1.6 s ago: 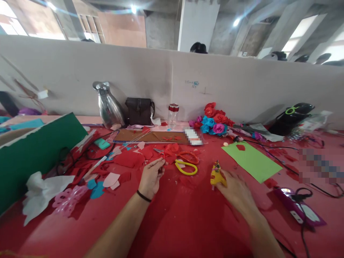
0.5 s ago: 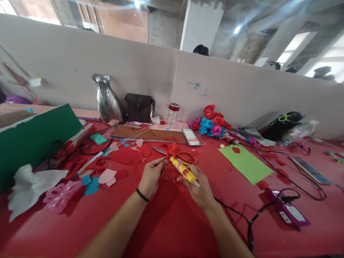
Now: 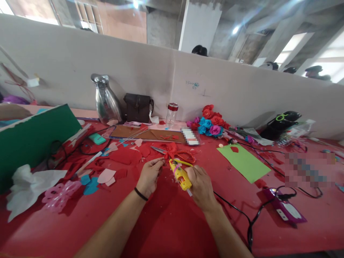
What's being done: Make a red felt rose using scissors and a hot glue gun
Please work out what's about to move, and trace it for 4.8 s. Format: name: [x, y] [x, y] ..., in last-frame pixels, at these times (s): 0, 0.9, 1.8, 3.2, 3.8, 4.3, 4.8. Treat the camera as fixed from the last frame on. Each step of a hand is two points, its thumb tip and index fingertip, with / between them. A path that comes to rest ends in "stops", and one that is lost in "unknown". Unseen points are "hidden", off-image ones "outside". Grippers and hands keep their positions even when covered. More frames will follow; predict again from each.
yellow hot glue gun: [182, 178] [184, 181] [181, 181] [212, 171] [220, 176] stops
red felt rose: [170, 151] [170, 151] [170, 151] [166, 153] [170, 160] [172, 160] [169, 160]
left hand: [167, 161]/[166, 161] [166, 160]/[164, 161] [168, 162]/[167, 161] [168, 163]/[164, 157] [172, 164]/[169, 161] [173, 164]/[172, 162] [174, 167]/[170, 162]
right hand: [185, 174]/[184, 176] [186, 177]/[184, 179] [184, 177]/[182, 179] [221, 177]/[216, 173] [179, 156]/[175, 160] [181, 157]/[178, 160] [184, 156]/[182, 159]

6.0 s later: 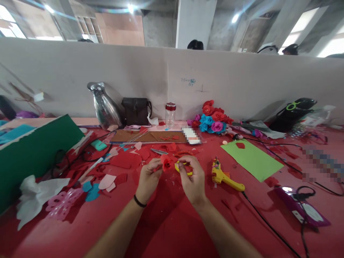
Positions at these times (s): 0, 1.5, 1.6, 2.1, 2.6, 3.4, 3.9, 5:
left hand: [168, 168]/[169, 168] [165, 164]/[166, 172] [164, 164]/[166, 172] [165, 165]/[169, 168] [167, 166]/[170, 166] [165, 165]/[168, 173] [166, 168]/[168, 176] [164, 167]/[167, 172]
right hand: [182, 165]/[178, 163] [176, 167]/[176, 165] [179, 166]/[177, 163] [178, 165]/[178, 168] [176, 166]/[176, 170] [181, 166]/[179, 166] [182, 165]/[179, 165] [179, 167]/[176, 167]

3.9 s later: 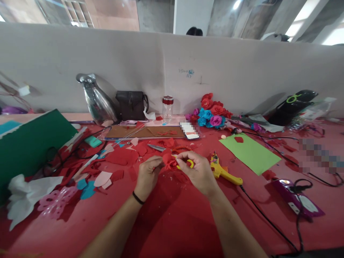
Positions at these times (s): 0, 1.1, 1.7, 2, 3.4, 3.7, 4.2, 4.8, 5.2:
red felt rose: [169, 161] [166, 159] [164, 160] [159, 161] [166, 163] [165, 166] [168, 163] stops
left hand: [163, 164]/[165, 172] [161, 164]/[164, 168] [161, 162]/[164, 166] [164, 162]/[165, 165] [170, 169]/[169, 167] [164, 167]/[166, 169] [167, 166]/[167, 174] [166, 166]/[169, 171] [169, 167]/[171, 169]
right hand: [179, 161]/[176, 161] [176, 164]/[173, 164] [175, 171]/[167, 169] [179, 165]/[172, 162] [166, 166]/[162, 170] [168, 168]/[163, 166] [178, 155]/[174, 158] [175, 159]/[173, 164] [177, 158]/[174, 154]

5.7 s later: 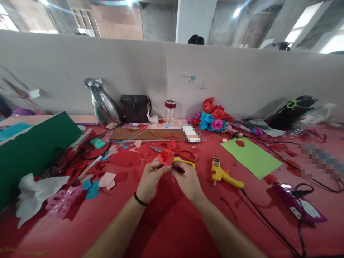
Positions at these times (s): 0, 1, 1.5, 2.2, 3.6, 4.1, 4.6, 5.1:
left hand: [173, 167]/[172, 164] [168, 163]/[169, 160] [173, 168]/[174, 165] [172, 169]/[172, 163] [169, 167]/[170, 161] [158, 159]/[162, 154] [171, 167]/[173, 166] [170, 164]/[172, 164]

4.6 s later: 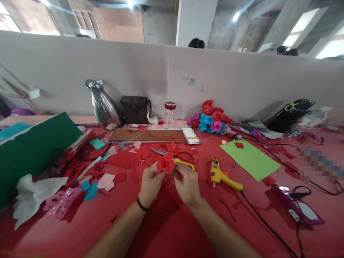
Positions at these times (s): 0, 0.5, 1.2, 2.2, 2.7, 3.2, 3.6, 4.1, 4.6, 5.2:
yellow hot glue gun: [221, 176] [221, 176] [221, 176] [221, 176] [220, 175] [204, 175] [187, 174] [181, 172] [179, 179] [179, 181]
red felt rose: [166, 164] [166, 155] [171, 157] [166, 160] [166, 151] [165, 151] [164, 153] [168, 152] stops
left hand: [171, 169]/[172, 168] [170, 165]/[172, 165] [176, 169]/[178, 174] [170, 166]/[170, 165] [166, 162]/[166, 167] [164, 161]/[165, 163] [162, 162]/[161, 160] [164, 162]/[165, 161] [163, 163]/[165, 167] [164, 164]/[166, 166]
right hand: [175, 170]/[167, 171] [171, 169]/[171, 166] [172, 165]/[173, 165] [182, 163]/[180, 161] [232, 187]/[227, 175] unknown

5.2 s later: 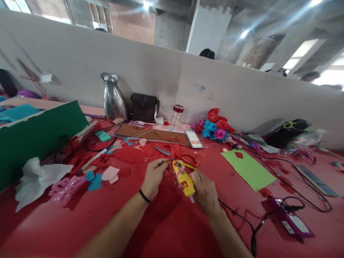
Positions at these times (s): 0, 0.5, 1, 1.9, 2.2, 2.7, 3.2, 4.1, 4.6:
yellow hot glue gun: [185, 181] [186, 185] [218, 179] [223, 181] stops
red felt rose: [175, 153] [176, 153] [136, 132] [155, 140] [163, 145] [162, 147] [166, 155] [172, 153] [170, 153]
red felt petal: hidden hidden hidden [174, 153] [177, 151] [174, 151] [170, 161] stops
left hand: [171, 163]/[172, 165] [170, 163]/[171, 165] [139, 142]/[135, 142] [156, 149]/[151, 149] [164, 153]/[159, 152] [163, 153]/[158, 152] [165, 158]/[164, 155] [170, 162]/[171, 159] [170, 157]/[167, 158]
right hand: [191, 180]/[189, 183] [193, 181]/[191, 185] [228, 184]/[221, 175] [177, 156]/[177, 156] [180, 153]/[181, 155] [179, 154]/[181, 155] [174, 158]/[173, 157] [175, 157]/[174, 158] [177, 156]/[177, 160]

